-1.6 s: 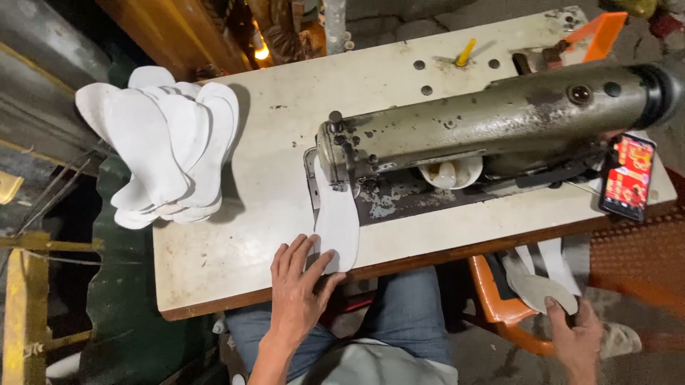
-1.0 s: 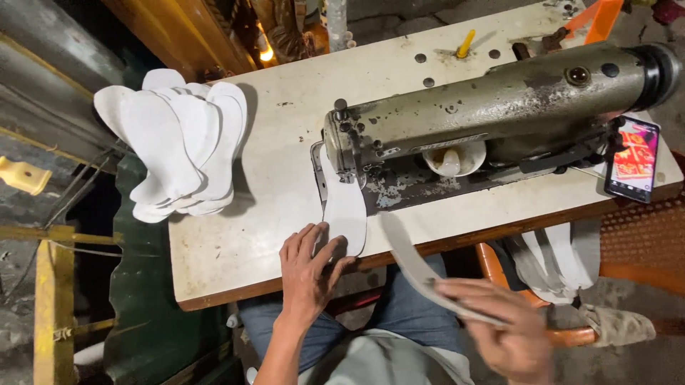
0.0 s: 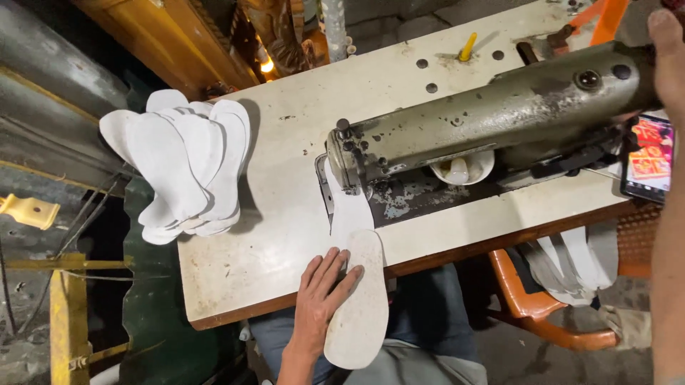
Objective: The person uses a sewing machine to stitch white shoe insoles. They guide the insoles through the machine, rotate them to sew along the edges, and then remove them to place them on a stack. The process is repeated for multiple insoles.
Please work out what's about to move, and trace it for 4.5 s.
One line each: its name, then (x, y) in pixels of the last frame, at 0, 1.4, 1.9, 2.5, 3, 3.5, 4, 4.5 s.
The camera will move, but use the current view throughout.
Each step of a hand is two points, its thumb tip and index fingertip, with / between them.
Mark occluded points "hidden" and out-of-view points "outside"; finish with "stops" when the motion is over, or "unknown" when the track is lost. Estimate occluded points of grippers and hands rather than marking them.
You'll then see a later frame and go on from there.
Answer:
white shoe insole: (349, 209) (349, 209) (349, 209) (349, 209) (347, 205) (346, 200) (341, 193) (331, 147)
off-white shoe insole: (361, 297) (359, 298) (361, 291) (363, 287) (357, 286) (363, 312) (366, 284) (366, 271)
left hand: (359, 298)/(359, 266) (362, 296)/(357, 264) (357, 288)/(357, 260) (354, 281)/(359, 257) (359, 276)/(356, 248) (357, 283)/(363, 270) (356, 268)/(361, 241) (348, 256)/(360, 231)

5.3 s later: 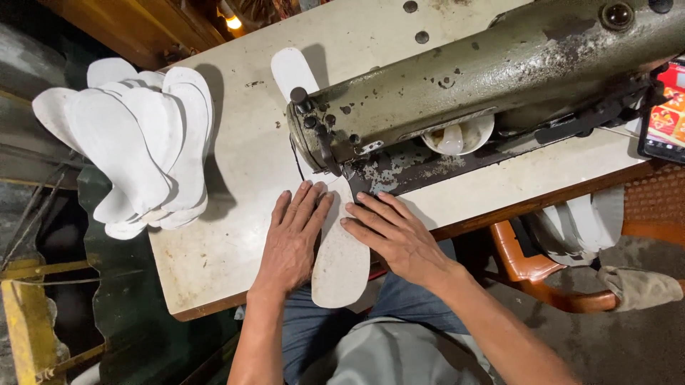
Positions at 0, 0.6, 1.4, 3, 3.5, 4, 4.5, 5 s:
off-white shoe insole: (342, 242) (338, 235) (332, 214) (326, 193) (324, 185) (322, 181) (321, 179) (311, 159)
left hand: (321, 225)/(332, 193) (301, 249)/(317, 223) (314, 175)/(302, 158) (343, 256)/(331, 234) (340, 247)/(326, 224) (338, 239)/(325, 215) (332, 226)/(320, 202) (329, 214)/(311, 178)
right hand: (364, 234)/(341, 222) (365, 235)/(338, 209) (346, 252)/(338, 210) (617, 181)/(618, 144) unknown

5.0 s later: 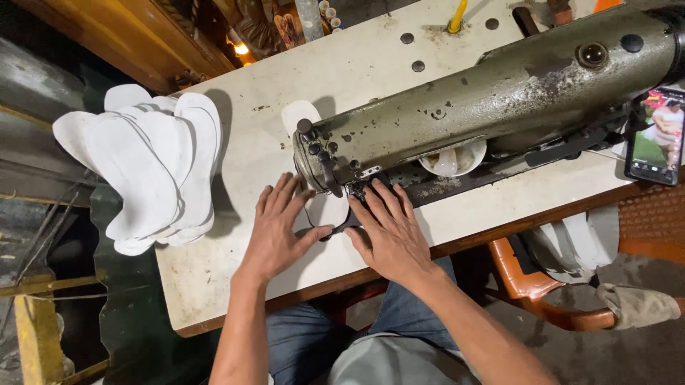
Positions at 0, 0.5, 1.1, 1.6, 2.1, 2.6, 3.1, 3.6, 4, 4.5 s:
off-white shoe insole: (318, 176) (312, 165) (298, 160) (275, 174) (278, 211) (293, 228) (314, 241) (326, 236) (329, 233) (337, 225)
left hand: (335, 228)/(318, 194) (332, 219)/(314, 179) (336, 210)/(310, 169) (333, 223)/(313, 190) (335, 230)/(313, 201) (326, 244)/(311, 217) (327, 302)/(313, 276) (338, 308)/(335, 289) (350, 299)/(342, 280) (368, 284)/(354, 265)
right hand: (346, 230)/(350, 201) (347, 230)/(346, 202) (348, 230)/(343, 204) (348, 230)/(345, 204) (349, 229)/(345, 205) (351, 228)/(346, 200) (353, 230)/(348, 201) (357, 225)/(347, 201) (363, 225)/(348, 202) (380, 229)/(352, 204)

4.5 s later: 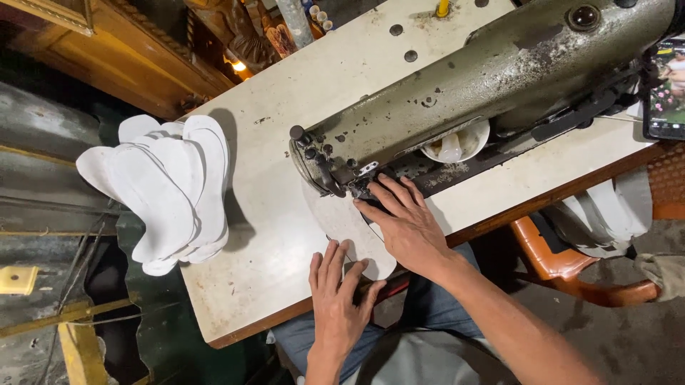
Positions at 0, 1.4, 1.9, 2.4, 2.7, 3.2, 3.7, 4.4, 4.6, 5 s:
off-white shoe insole: (345, 225) (342, 209) (338, 205) (340, 201) (337, 194) (327, 171) (324, 167) (320, 156) (318, 156) (313, 151)
left hand: (382, 279)/(366, 262) (371, 257)/(356, 239) (371, 246)/(350, 231) (362, 238)/(345, 224) (356, 233)/(340, 219) (349, 230)/(329, 206) (345, 226)/(328, 196) (343, 218)/(325, 183) (341, 215)/(323, 182) (340, 210)/(319, 177)
right hand: (389, 223)/(357, 202) (384, 220)/(358, 202) (385, 220)/(358, 202) (386, 219)/(359, 202) (385, 220)/(359, 201) (380, 218)/(359, 207) (379, 219)/(359, 208) (368, 221)/(358, 206) (363, 225)/(357, 205) (357, 230)/(356, 203)

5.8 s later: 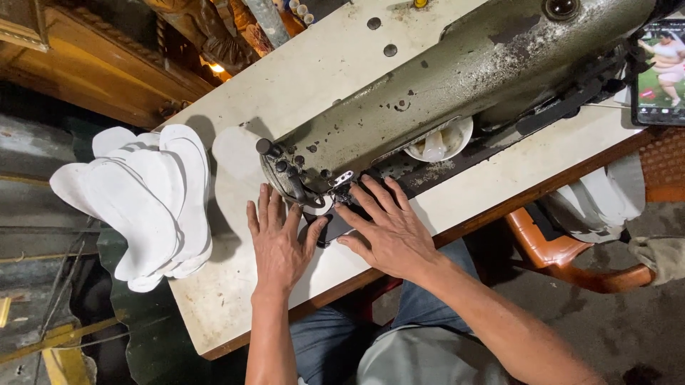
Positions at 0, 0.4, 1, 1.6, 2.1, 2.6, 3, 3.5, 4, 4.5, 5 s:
off-white shoe insole: (270, 175) (264, 197) (274, 231) (301, 250) (328, 254) (336, 251) (338, 245) (338, 242) (336, 235) (334, 232) (331, 226)
left hand: (327, 219)/(301, 206) (327, 230)/(299, 206) (326, 247)/(307, 222) (320, 282)/(288, 261) (348, 314)/(326, 294) (356, 313)/(336, 291) (365, 306)/(340, 279) (360, 302)/(340, 276) (358, 295)/(336, 271) (351, 289)/(330, 265) (347, 285)/(327, 261)
right hand: (339, 240)/(338, 209) (339, 240)/(339, 210) (342, 239)/(337, 205) (345, 239)/(340, 205) (347, 236)/(342, 206) (351, 232)/(347, 208) (352, 231)/(348, 207) (350, 231)/(344, 207) (350, 231)/(343, 206) (354, 231)/(348, 207) (356, 231)/(348, 208)

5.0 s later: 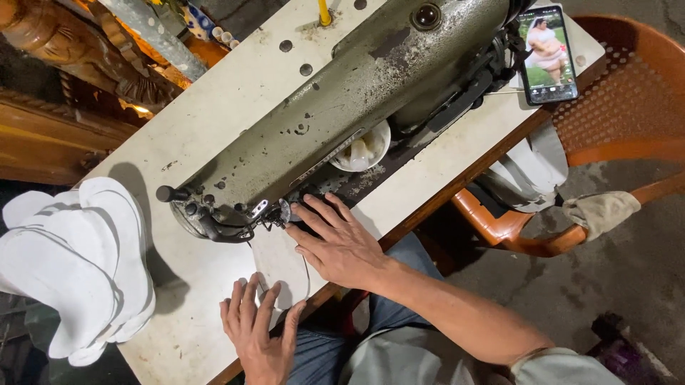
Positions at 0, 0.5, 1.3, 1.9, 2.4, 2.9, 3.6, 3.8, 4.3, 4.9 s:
off-white shoe insole: (275, 251) (274, 248) (264, 243) (264, 239) (256, 235) (252, 229) (232, 214) (229, 212) (224, 213) (220, 215)
left hand: (302, 307)/(278, 287) (299, 300)/(278, 282) (292, 287)/(270, 274) (292, 282)/(265, 261) (290, 276)/(261, 244) (287, 271)/(256, 242) (283, 265)/(251, 243) (282, 265)/(254, 241) (282, 257)/(253, 234) (281, 250)/(249, 236)

